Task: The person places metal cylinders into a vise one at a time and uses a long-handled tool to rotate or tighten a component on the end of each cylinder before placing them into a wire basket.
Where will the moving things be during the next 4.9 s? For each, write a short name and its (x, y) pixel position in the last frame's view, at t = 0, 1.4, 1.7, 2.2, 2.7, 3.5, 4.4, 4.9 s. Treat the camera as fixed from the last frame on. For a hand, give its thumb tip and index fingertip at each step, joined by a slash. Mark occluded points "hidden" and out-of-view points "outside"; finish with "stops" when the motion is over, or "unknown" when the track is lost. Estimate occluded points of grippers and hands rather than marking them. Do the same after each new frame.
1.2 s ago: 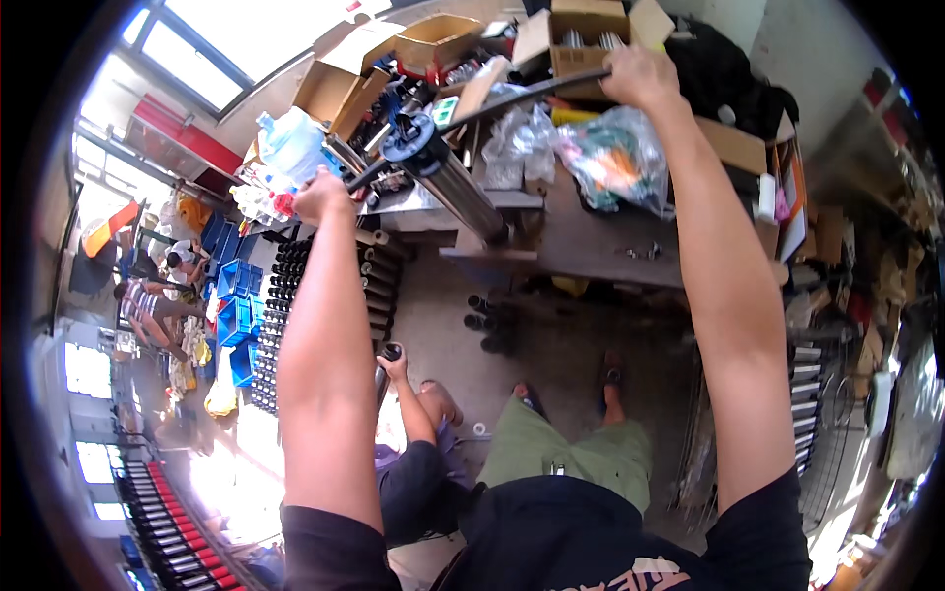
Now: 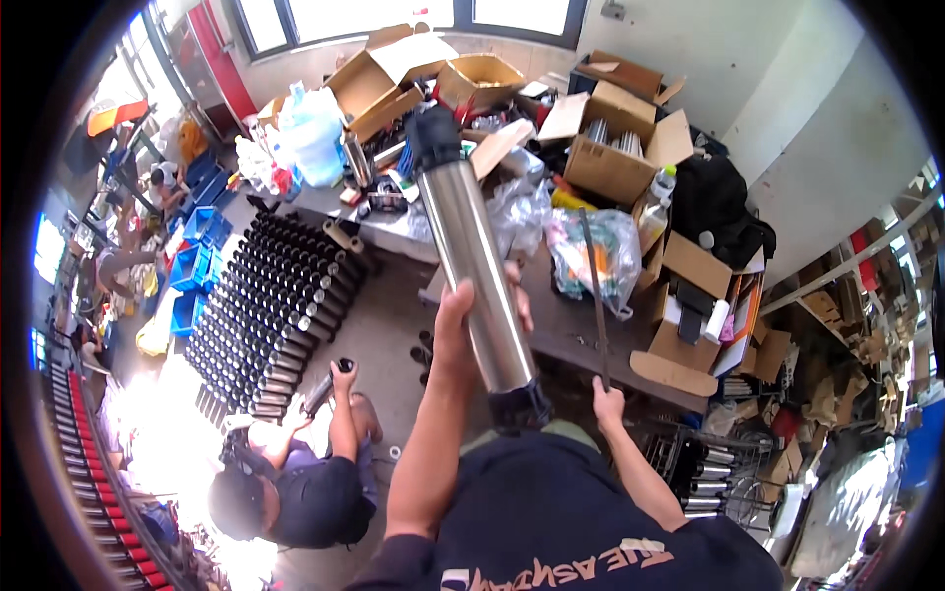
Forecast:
steel cylinder with black end caps: (471, 269) (431, 313) (414, 321) (424, 317) (472, 320) (689, 580) (687, 574) hidden
long dark metal bar: (596, 300) (539, 327) stops
left hand: (454, 287)/(508, 273) (396, 296)/(450, 292) (380, 311)/(421, 287) (393, 290)/(447, 297) (456, 294)/(483, 319) outside outside unknown
right hand: (597, 376)/(599, 389) (587, 433)/(582, 439) (577, 428)/(570, 435) (573, 447)/(568, 456) (540, 428)/(538, 423) (679, 584)/(664, 588) (644, 529)/(640, 538) (646, 486)/(647, 493)

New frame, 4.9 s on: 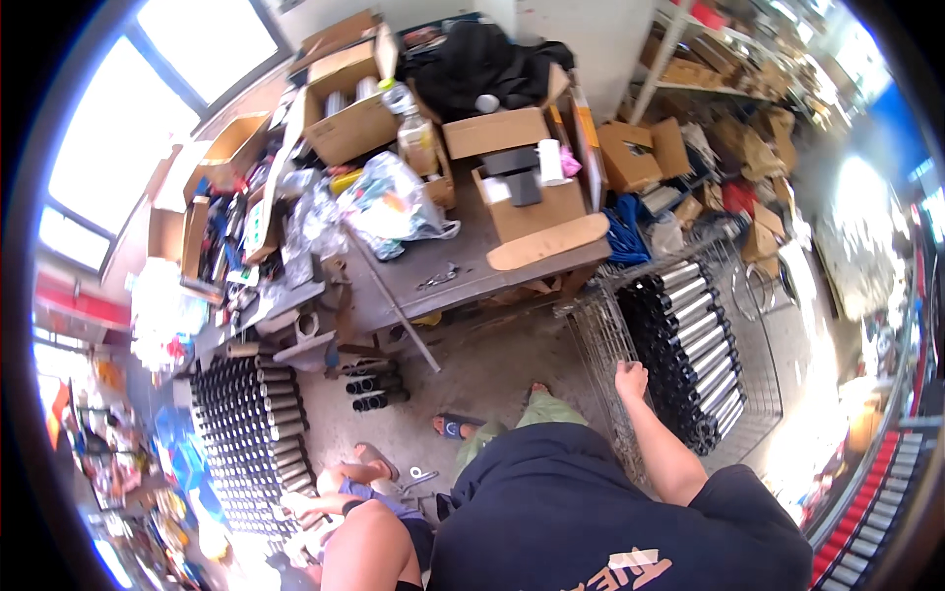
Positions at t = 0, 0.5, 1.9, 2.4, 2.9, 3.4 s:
long dark metal bar: (391, 298) (391, 298) (410, 287) (441, 323) (393, 306) (373, 276)
steel cylinder with black end caps: hidden hidden (229, 434) (246, 297) (226, 303) (243, 301)
right hand: (619, 362)/(627, 366) (478, 352)/(492, 344) (479, 334)/(500, 345) (520, 388)/(535, 399) (486, 386)/(503, 399) (477, 349)/(499, 363)

